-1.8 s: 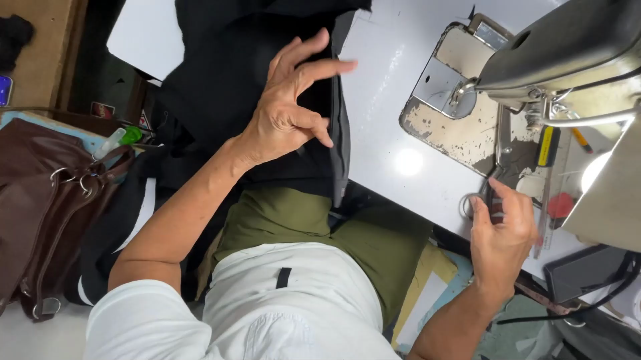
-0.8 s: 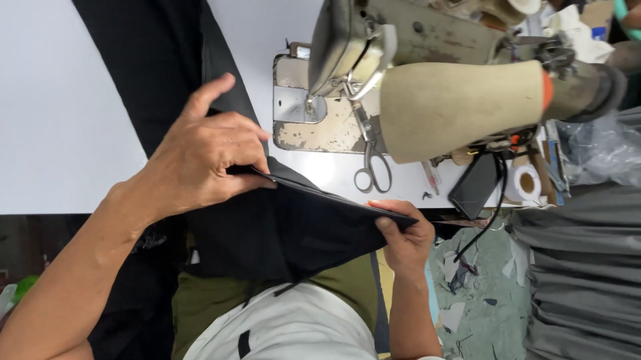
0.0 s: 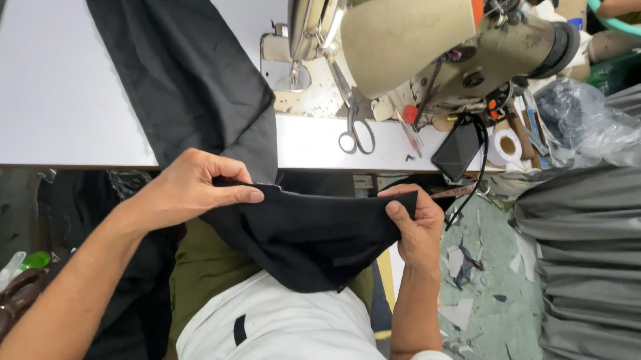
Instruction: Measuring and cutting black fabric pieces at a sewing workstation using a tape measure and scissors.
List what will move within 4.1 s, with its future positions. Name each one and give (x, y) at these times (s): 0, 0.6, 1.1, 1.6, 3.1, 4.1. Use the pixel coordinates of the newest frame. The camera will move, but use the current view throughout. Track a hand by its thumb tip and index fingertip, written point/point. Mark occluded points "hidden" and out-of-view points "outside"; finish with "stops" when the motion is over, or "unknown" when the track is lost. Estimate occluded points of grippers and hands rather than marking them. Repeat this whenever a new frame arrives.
metal tailor's scissors: (352, 107) (352, 107) (352, 107) (352, 107) (331, 158) (307, 173)
left hand: (258, 197)/(252, 201) (257, 145)/(254, 140) (256, 132)/(248, 142) (241, 116)/(233, 123) (240, 115)/(229, 122) (238, 117)/(228, 126)
right hand: (390, 199)/(387, 192) (357, 142)/(358, 145) (354, 148)/(354, 150) (349, 137)/(358, 123) (347, 195)/(354, 190) (328, 212)/(338, 203)

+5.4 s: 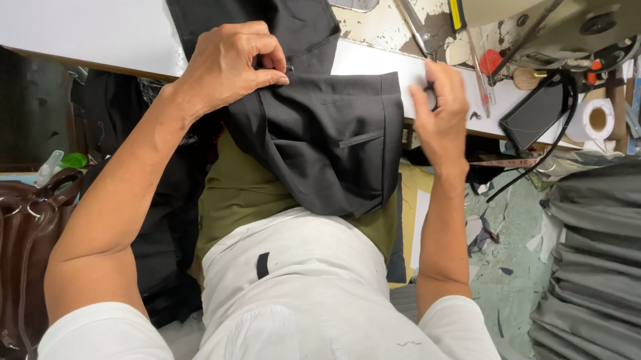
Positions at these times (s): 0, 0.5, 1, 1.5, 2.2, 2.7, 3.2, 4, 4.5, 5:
black trousers: (301, 100) (298, 107) (273, 123) (310, 34) (246, 28) (317, 83) (346, 133) (261, 128) (217, 186) outside
left hand: (286, 80)/(275, 76) (312, 164)/(319, 154) (274, 135)/(254, 145) (231, 94)/(203, 97) (262, 86)/(249, 80) (435, 338)/(453, 321) unknown
right hand: (414, 86)/(420, 66) (377, 114)/(396, 80) (472, 219)/(502, 216) (439, 49)/(459, 30) (265, 177)/(256, 166) (294, 136)/(292, 115) (339, 153)/(326, 140) (448, 198)/(429, 186) (327, 247)/(345, 229) (222, 1)/outside

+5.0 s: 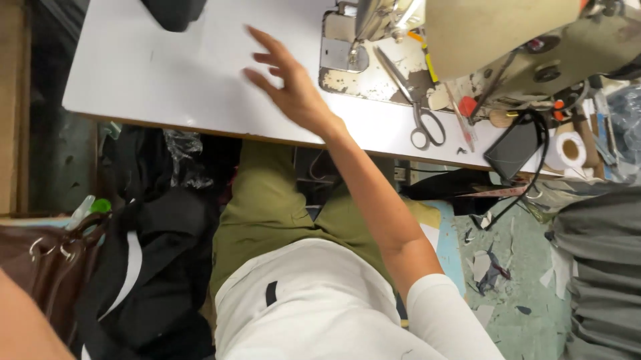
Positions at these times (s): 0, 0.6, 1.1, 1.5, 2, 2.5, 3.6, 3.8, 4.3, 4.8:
black trousers: (175, 12) (236, 81) (297, 81) (287, 89) (287, 93) (289, 91) (292, 84) (295, 84) (275, 84) (271, 89)
left hand: (149, 73)/(159, 72) (241, 105)/(223, 77) (263, 96)/(262, 72) unknown
right hand: (249, 71)/(252, 26) (268, 113)/(279, 55) (386, 88)/(408, 97) (411, 111)/(424, 96) (407, 121)/(411, 112) (385, 128)/(396, 110) (397, 140)/(400, 110) (404, 143)/(401, 110) (382, 128)/(391, 121) (388, 116)/(392, 119)

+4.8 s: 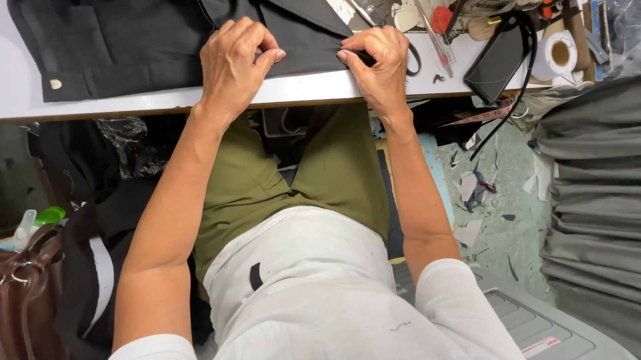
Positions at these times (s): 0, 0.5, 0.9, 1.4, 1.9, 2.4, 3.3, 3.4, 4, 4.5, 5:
black trousers: (180, 40) (175, 13) outside outside outside outside outside outside outside outside outside
black smartphone: (498, 62) (498, 62) (498, 62) (498, 67) (504, 60) (508, 51) (502, 57) (505, 57) (503, 63) stops
left hand: (282, 51)/(267, 54) (291, 49)/(281, 53) (304, 44)/(292, 41) (308, 51)/(295, 50) (307, 50)/(297, 46) (301, 53)/(290, 50) (297, 54)/(283, 51) (297, 55)/(284, 53) (302, 54)/(290, 54) stops
right hand: (339, 51)/(344, 54) (343, 45)/(345, 47) (433, 56)/(436, 44) (507, 93)/(509, 88) (476, 65)/(512, 75) (486, 54)/(513, 70) (487, 50)/(520, 67) (494, 50)/(530, 66) (527, 112)/(521, 112) (482, 133)/(481, 129) (499, 121)/(494, 119)

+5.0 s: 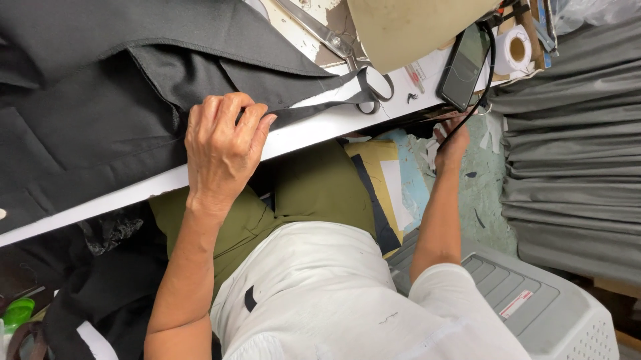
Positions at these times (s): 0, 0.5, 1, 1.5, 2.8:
black trousers: (130, 80) (106, 99) (126, 86) (158, 65) (111, 106)
pink tape measure: (448, 116) (448, 116) (448, 116) (448, 116) (433, 149)
long narrow black strip: (492, 70) (485, 71) (441, 151) (406, 217) hidden
left hand: (272, 112)/(260, 115) (266, 117)/(254, 119) (268, 117)/(261, 109) (270, 114)/(263, 112) (331, 166)/(323, 141)
right hand: (461, 115)/(455, 110) (481, 124)/(476, 124) (466, 124)/(447, 106) (396, 210)/(396, 201) (500, 176)/(493, 164)

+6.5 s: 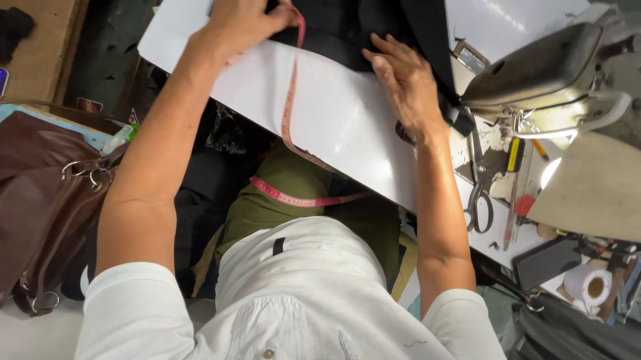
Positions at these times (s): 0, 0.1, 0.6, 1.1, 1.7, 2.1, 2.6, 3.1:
black trousers: (351, 25) outside stops
pink tape measure: hidden (301, 142) (364, 162) (326, 148) (307, 137) (305, 132) (305, 133) (299, 134)
right hand: (370, 66)/(364, 49) (358, 64)/(379, 31) (336, 88)/(322, 72) (306, 32)/(299, 36) (262, 13)/(272, 26) (260, 13)/(266, 23) (246, 8)/(253, 22) (235, 11)/(244, 31)

